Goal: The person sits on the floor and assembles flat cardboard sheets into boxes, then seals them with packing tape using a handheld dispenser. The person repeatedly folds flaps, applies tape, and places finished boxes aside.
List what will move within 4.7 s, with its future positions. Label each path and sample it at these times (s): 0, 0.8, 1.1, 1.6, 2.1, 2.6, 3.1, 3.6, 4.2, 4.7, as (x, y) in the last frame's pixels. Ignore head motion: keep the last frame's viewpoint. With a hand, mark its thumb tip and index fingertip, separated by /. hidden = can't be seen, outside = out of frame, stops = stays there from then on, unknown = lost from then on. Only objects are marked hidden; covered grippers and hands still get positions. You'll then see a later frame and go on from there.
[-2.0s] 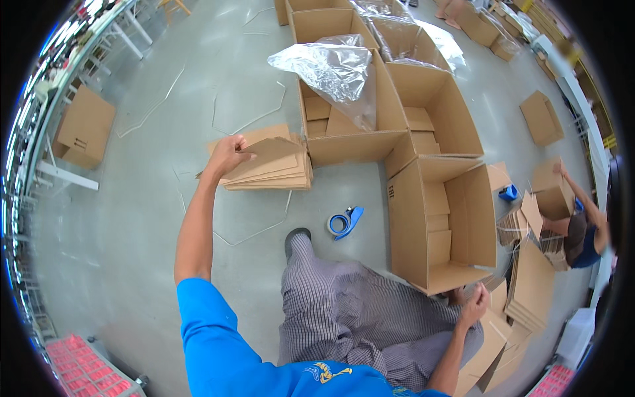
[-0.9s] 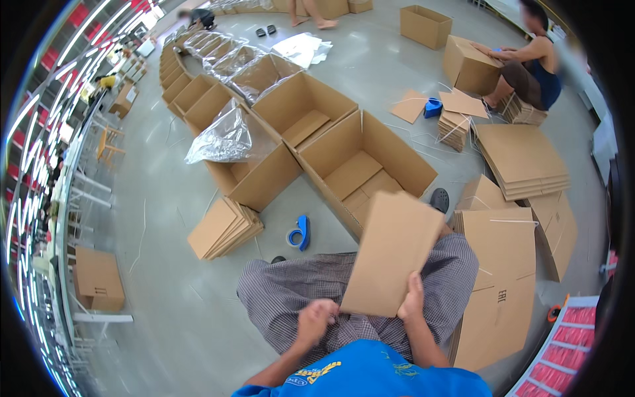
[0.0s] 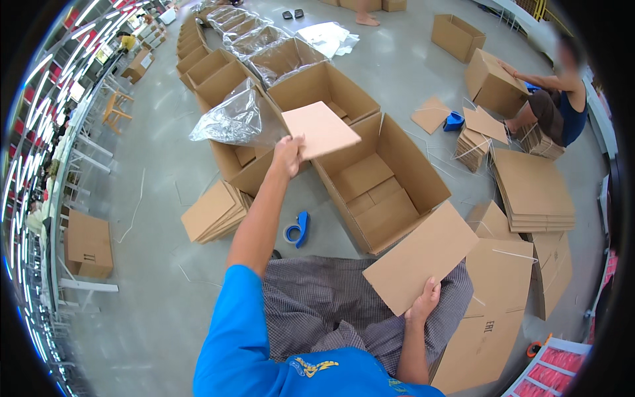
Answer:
small cardboard insert sheet: (421, 258) (381, 202) (357, 178) stops
blue tape dispenser: (297, 230) (297, 230) (297, 230) (297, 230) (301, 228) (310, 256) (296, 233) (308, 240) (310, 216) (255, 206)
left hand: (302, 133)/(300, 132) (350, 231)/(351, 224) (367, 231)/(367, 231) (328, 258)/(328, 258) (310, 245)/(300, 233) (319, 271)/(314, 266) (310, 248)/(303, 244) (321, 250)/(312, 245) (320, 225)/(316, 224) (260, 215)/(263, 215)
right hand: (434, 280)/(428, 275) (424, 274)/(418, 267) (410, 275)/(406, 270) (402, 284)/(401, 276) (467, 300)/(477, 286) (466, 293)/(475, 283) (454, 297)/(463, 288) (428, 289)/(437, 277) (427, 314)/(432, 304) (449, 368)/(457, 373)

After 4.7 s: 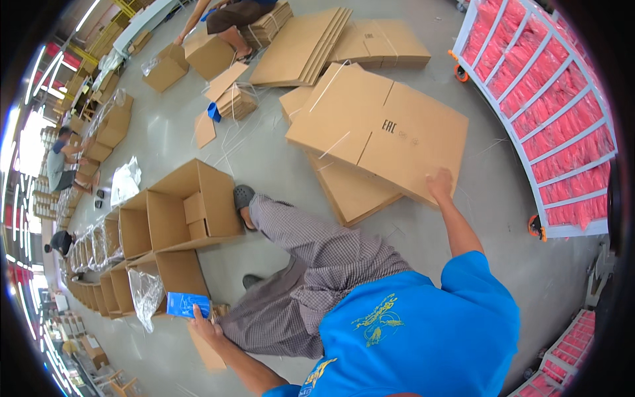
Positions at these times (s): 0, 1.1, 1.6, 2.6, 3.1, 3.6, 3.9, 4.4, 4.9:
blue tape dispenser: (189, 306) (192, 295) (191, 296) (194, 314) (195, 304) (198, 305) (201, 301) (197, 324) (236, 355)
foldable cardboard carton with EAC mark: (379, 129) (372, 121) (343, 85) (305, 177) (311, 170) (308, 176) (300, 182) (300, 176) (279, 186)
left hand: (193, 305)/(196, 303) (199, 291)/(200, 291) (198, 291)/(198, 288) (199, 309)/(198, 306) (204, 300)/(203, 296) (205, 300)/(204, 296) (209, 297)/(208, 293) (206, 320)/(206, 317) (241, 350)/(241, 348)
right hand: (428, 176)/(439, 167) (422, 181)/(417, 182) (451, 135)/(434, 125) (433, 157)/(414, 144) (443, 151)/(426, 144) (432, 151)/(415, 144) (420, 159)/(404, 151) (420, 135)/(403, 134) (387, 139)/(364, 129)

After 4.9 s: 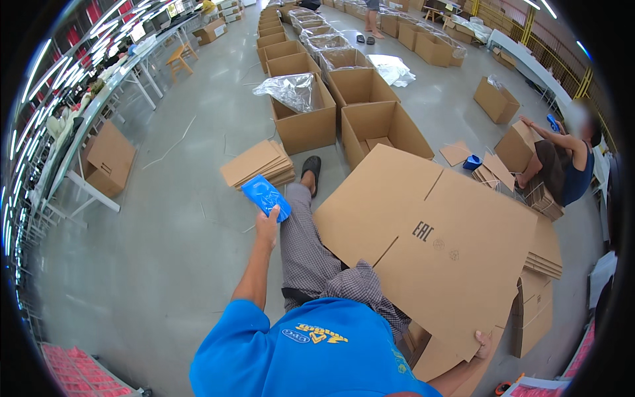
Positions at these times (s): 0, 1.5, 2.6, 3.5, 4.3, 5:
blue tape dispenser: (266, 198) (296, 191) (353, 203) (381, 195) (318, 173) (339, 196)
foldable cardboard carton with EAC mark: (422, 238) (425, 248) (405, 223) (361, 219) (369, 220) (379, 234)
left hand: (272, 205)/(273, 205) (301, 194)/(288, 178) (346, 235)/(357, 222) (381, 233)/(376, 218) (319, 199)/(322, 194) (360, 224)/(352, 206)
right hand: (478, 333)/(482, 313) (475, 342)/(472, 331) (447, 275)/(438, 267) (423, 214)/(436, 227) (423, 240)/(444, 232) (387, 259)/(410, 231)

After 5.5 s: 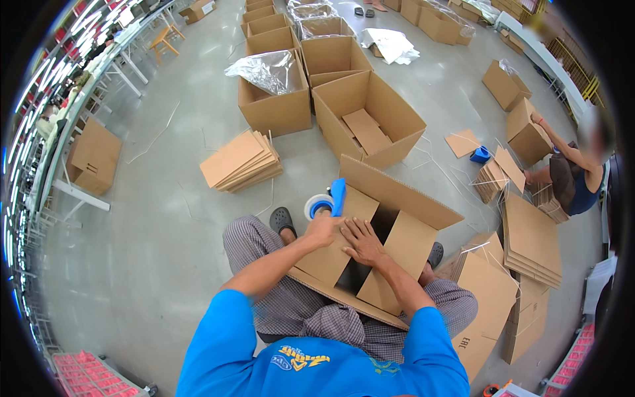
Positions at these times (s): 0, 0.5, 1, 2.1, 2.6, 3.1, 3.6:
blue tape dispenser: (327, 201) (288, 188) (303, 198) stops
foldable cardboard carton with EAC mark: (369, 246) (375, 238) (372, 233) (371, 230) (372, 234) stops
open assembled cardboard box: (367, 121) (367, 121) (367, 121) (407, 129) (407, 140) (363, 138) (367, 125)
left hand: (333, 228)/(346, 219) (310, 213)/(311, 199) (322, 214)/(322, 201) (325, 217)/(327, 201) stops
right hand: (345, 249)/(343, 228) (349, 247)/(347, 231) (404, 158)/(390, 134) (391, 161)/(397, 140) (417, 194)/(417, 189) (418, 167)/(418, 167) (413, 158)/(412, 158)

